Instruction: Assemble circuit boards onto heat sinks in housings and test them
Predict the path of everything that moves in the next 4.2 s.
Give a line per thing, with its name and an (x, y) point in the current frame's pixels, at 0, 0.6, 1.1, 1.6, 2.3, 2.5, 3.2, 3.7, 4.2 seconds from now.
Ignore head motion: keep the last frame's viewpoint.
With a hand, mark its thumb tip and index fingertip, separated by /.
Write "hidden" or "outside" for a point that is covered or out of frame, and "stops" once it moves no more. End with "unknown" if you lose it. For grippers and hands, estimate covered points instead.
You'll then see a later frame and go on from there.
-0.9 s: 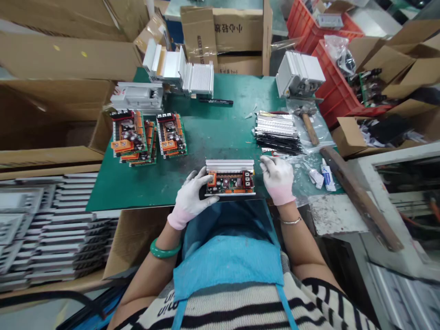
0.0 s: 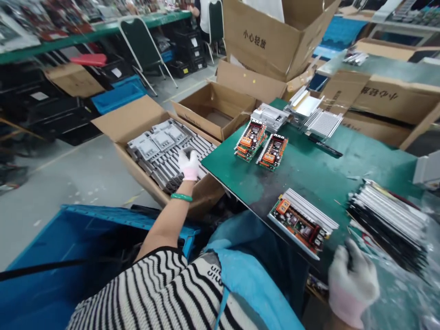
grey housing cover: hidden hidden hidden hidden (302, 257) (307, 242) (302, 218) (296, 223) (298, 224)
small stack of grey housing covers: hidden hidden (190, 167) (205, 148) (215, 156) stops
left hand: (196, 152)/(199, 147) (200, 176)/(208, 166) (193, 176)/(196, 170) (214, 161)/(202, 157) (278, 239)/(286, 248) (292, 251)/(306, 229) (289, 228)/(295, 196) (282, 235)/(292, 207) (274, 239)/(297, 222)
right hand: (342, 249)/(350, 239) (340, 248)/(345, 238) (337, 246)/(341, 238) (338, 247)/(340, 238) (302, 266)/(317, 265) (334, 261)/(345, 250) (327, 226)/(331, 225) (299, 246)/(298, 240) (298, 248)/(303, 237)

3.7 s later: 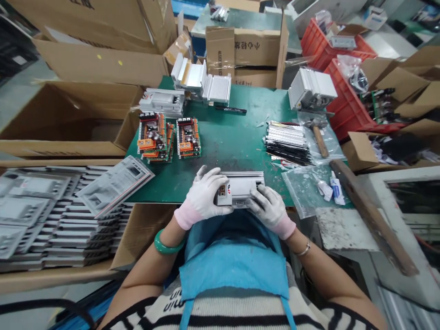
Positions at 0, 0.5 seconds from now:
left hand: (233, 209)/(228, 181) (231, 216)/(235, 191)

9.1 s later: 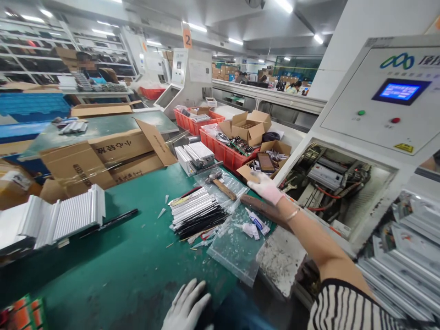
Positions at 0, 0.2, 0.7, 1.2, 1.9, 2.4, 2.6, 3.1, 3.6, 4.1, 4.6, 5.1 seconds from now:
circuit board with orange connectors: (17, 316) (17, 316) (17, 316) (17, 316) (17, 316) (17, 316) outside outside outside outside outside outside
left hand: (203, 317)/(207, 298) (205, 317)/(210, 299) outside/(200, 313) (113, 292)/(114, 270) outside outside outside outside outside outside outside outside
right hand: (249, 182)/(250, 173) (241, 240)/(232, 224) (192, 285)/(188, 285) (191, 300)/(190, 295) (190, 300)/(188, 300) (194, 299)/(194, 292) (194, 299)/(195, 292) (194, 300)/(194, 291) (194, 301)/(194, 292) (194, 301)/(193, 294) (194, 301)/(195, 293) (195, 301)/(196, 291)

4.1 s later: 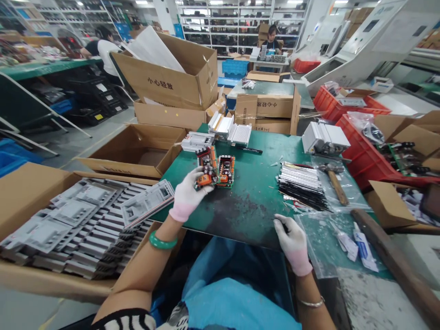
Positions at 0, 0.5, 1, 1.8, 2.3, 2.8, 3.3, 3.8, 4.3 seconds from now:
circuit board with orange connectors: (206, 169) (251, 218) (253, 217) (253, 217) (253, 214) (254, 218) (252, 213) stops
squeezed white glue tube: (346, 243) (346, 243) (346, 243) (346, 243) (346, 243) (355, 238) (267, 221) (263, 218) (263, 219)
left hand: (211, 186)/(205, 175) (244, 218)/(241, 201) (234, 194)/(232, 196) (222, 210)/(219, 200) (251, 238)/(245, 221) (254, 240)/(248, 229) (265, 231)/(261, 236) (263, 223)/(262, 230) (261, 227)/(260, 237)
right hand: (276, 220)/(273, 218) (276, 220)/(274, 218) (277, 221)/(275, 218) (277, 221)/(275, 218) (329, 235)/(334, 232) (350, 238)/(352, 240) (273, 223)/(275, 223) (269, 234)/(271, 231) (266, 231)/(265, 231)

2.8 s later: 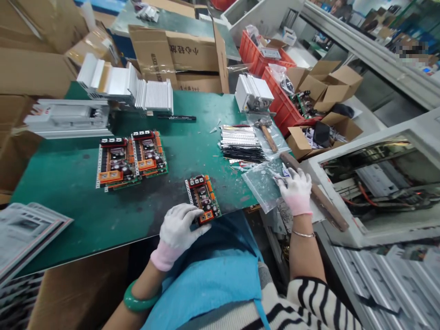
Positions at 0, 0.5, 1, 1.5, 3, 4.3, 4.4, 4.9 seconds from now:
circuit board with orange connectors: (203, 199) (197, 197) (197, 197) (197, 197) (202, 202) (208, 211) stops
squeezed white glue tube: (283, 178) (214, 199) (210, 198) (209, 199) (234, 186) (206, 187) (203, 187) (214, 184)
left hand: (208, 221)/(199, 213) (215, 208)/(214, 214) (210, 203)/(212, 209) (209, 208)/(212, 216) (213, 229)/(199, 214) (219, 234)/(208, 213) stops
right hand: (280, 179)/(281, 180) (221, 198)/(224, 196) (220, 210)/(221, 206) (216, 209)/(215, 209) (239, 180)/(240, 182) (207, 185)/(205, 182) (204, 185)/(202, 183) (214, 183)/(214, 180)

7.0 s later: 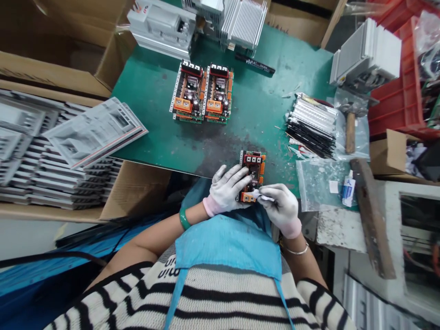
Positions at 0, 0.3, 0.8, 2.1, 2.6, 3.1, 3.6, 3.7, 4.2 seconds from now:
squeezed white glue tube: (260, 195) (265, 197) (267, 205) (300, 202) (296, 176) (288, 170) (287, 168) (287, 168) (286, 172)
left hand: (254, 202)/(252, 177) (254, 202)/(252, 177) (255, 204)/(251, 177) (255, 205)/(251, 177) (254, 205)/(251, 192) (248, 202)/(243, 196) stops
right hand: (259, 197)/(259, 194) (264, 198)/(263, 195) (268, 208)/(266, 206) (307, 203)/(307, 201) (287, 186)/(295, 180) (287, 172)/(287, 168) (288, 167)/(286, 166) (288, 168)/(286, 166) (285, 172)/(284, 172)

